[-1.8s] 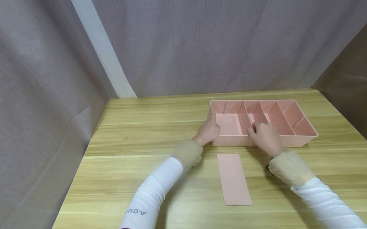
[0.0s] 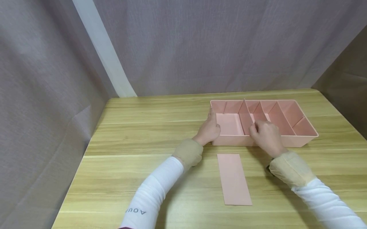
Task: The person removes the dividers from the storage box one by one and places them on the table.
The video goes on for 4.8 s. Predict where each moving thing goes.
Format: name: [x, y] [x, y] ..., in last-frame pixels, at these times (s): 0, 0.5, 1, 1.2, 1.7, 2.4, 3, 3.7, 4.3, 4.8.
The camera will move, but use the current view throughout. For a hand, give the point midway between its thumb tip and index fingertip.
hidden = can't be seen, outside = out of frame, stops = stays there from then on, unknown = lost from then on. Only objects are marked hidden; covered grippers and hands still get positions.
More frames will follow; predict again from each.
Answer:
pink plastic divider: [246, 121] [247, 120] [247, 119] [247, 119] [248, 118] [249, 117] [249, 116] [251, 115] stops
right hand: [261, 129] [262, 128] [262, 127] [262, 127] [263, 126] [264, 125] [264, 124] [266, 123] stops

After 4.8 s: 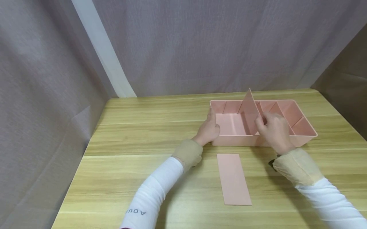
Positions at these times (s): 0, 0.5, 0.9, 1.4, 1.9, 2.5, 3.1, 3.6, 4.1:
pink plastic divider: [252, 113] [252, 112] [254, 111] [256, 110] [256, 111] [258, 114] [258, 116] [258, 118] [258, 121]
right hand: [267, 121] [268, 121] [270, 120] [272, 120] [273, 120] [275, 123] [276, 127] [277, 131] [276, 133]

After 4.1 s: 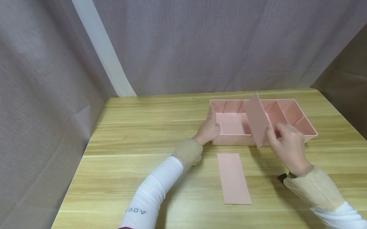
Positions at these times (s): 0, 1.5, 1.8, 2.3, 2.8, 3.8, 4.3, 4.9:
pink plastic divider: [258, 120] [257, 126] [257, 128] [257, 130] [258, 132] [260, 137] [261, 139] [262, 142]
right hand: [277, 132] [277, 139] [277, 141] [277, 142] [278, 145] [281, 150] [281, 152] [284, 156]

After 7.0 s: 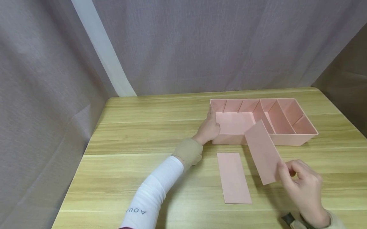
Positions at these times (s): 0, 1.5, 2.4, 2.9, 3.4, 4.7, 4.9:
pink plastic divider: [264, 151] [263, 160] [261, 161] [261, 163] [260, 165] [260, 168] [260, 168]
right hand: [287, 168] [284, 174] [282, 175] [282, 176] [280, 177] [282, 182] [282, 183]

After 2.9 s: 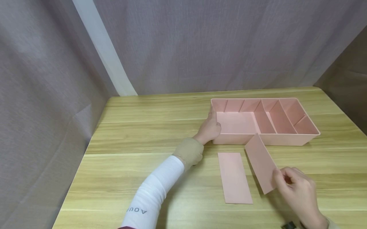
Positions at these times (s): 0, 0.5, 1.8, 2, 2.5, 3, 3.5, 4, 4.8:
pink plastic divider: [261, 163] [261, 166] [261, 168] [261, 168] [262, 170] [262, 171] stops
right hand: [283, 176] [282, 178] [283, 182] [283, 183] [286, 185] [287, 188] stops

